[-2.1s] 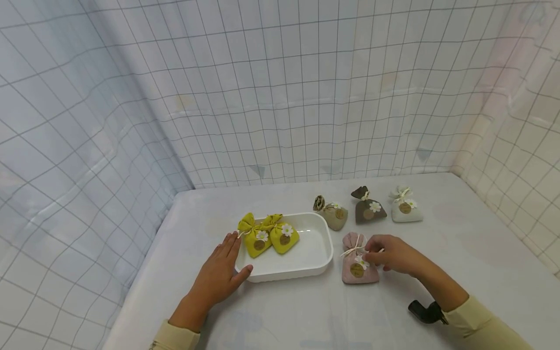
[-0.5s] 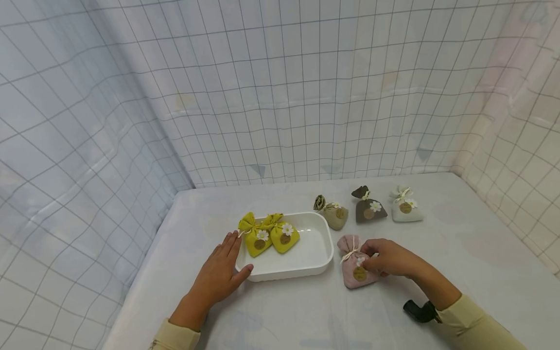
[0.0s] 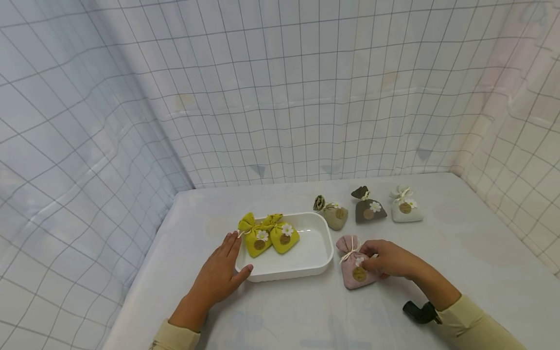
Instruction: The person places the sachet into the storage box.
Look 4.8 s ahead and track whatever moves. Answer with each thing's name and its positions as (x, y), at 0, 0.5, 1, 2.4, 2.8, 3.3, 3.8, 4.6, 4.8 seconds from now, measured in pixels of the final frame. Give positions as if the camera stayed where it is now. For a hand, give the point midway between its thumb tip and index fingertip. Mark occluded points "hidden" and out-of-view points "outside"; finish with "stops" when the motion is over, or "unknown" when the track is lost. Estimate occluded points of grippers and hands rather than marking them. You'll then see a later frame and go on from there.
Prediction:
pink sachet: (355, 265) (354, 266) (352, 263) (350, 250) (346, 243) (336, 232) (324, 224) (309, 221) (307, 220)
right hand: (351, 262) (351, 261) (349, 257) (346, 243) (342, 235) (332, 226) (320, 218) (305, 216) (304, 216)

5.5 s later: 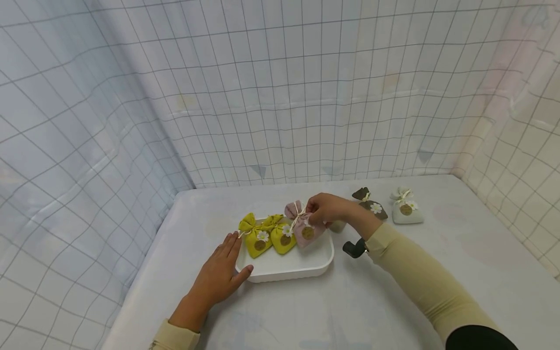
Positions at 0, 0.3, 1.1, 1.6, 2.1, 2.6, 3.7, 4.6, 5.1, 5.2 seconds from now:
right hand: (300, 220) (301, 222) (299, 223) (309, 214) (346, 199) (383, 191) (402, 205) stops

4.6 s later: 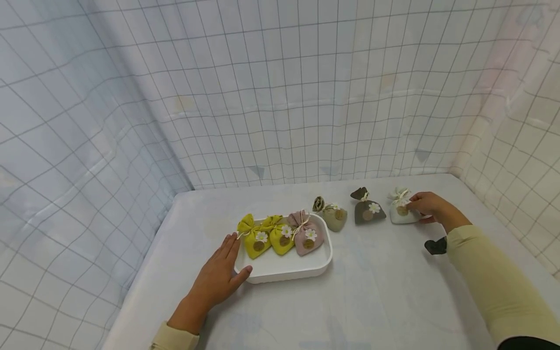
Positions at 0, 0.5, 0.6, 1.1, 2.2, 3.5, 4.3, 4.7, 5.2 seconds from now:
white sachet: (403, 208) (404, 208) (403, 208) (403, 208) (400, 205) (382, 202) (370, 199) (362, 202) (347, 208)
right hand: (398, 205) (398, 205) (398, 205) (398, 204) (395, 201) (377, 196) (365, 192) (357, 195) (342, 201)

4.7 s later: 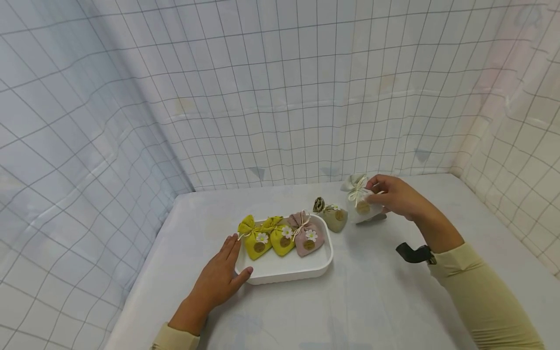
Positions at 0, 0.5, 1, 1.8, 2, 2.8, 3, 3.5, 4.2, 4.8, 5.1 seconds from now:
white sachet: (361, 202) (346, 208) (327, 214) (297, 232) (291, 235) (279, 243) (275, 245) (268, 245) (261, 250) (258, 255) (259, 256)
right hand: (357, 195) (342, 202) (323, 208) (293, 224) (286, 227) (272, 235) (268, 236) (262, 237) (253, 243) (252, 246) (256, 241)

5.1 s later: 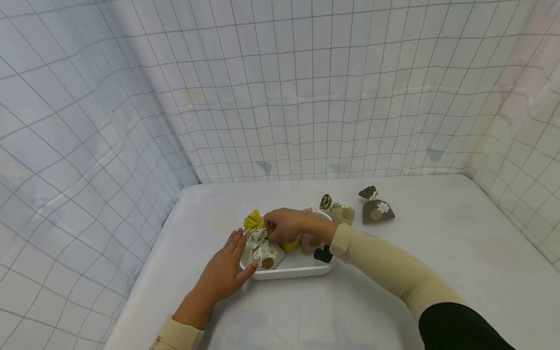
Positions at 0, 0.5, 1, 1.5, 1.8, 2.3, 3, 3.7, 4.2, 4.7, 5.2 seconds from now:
right hand: (261, 237) (277, 218) (316, 199) (362, 196) (376, 197) (373, 203) (370, 205) (369, 205) stops

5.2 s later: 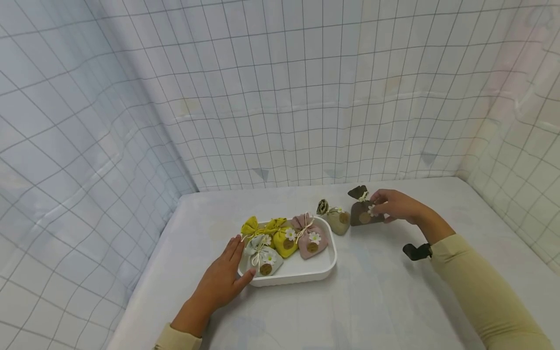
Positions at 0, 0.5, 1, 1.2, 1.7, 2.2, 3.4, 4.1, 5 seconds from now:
dark brown sachet: (365, 209) (359, 209) (352, 211) (348, 211) (338, 214) (326, 217) (299, 239) (289, 250) (283, 254)
right hand: (361, 207) (355, 207) (349, 209) (346, 209) (337, 211) (325, 213) (296, 234) (285, 246) (279, 254)

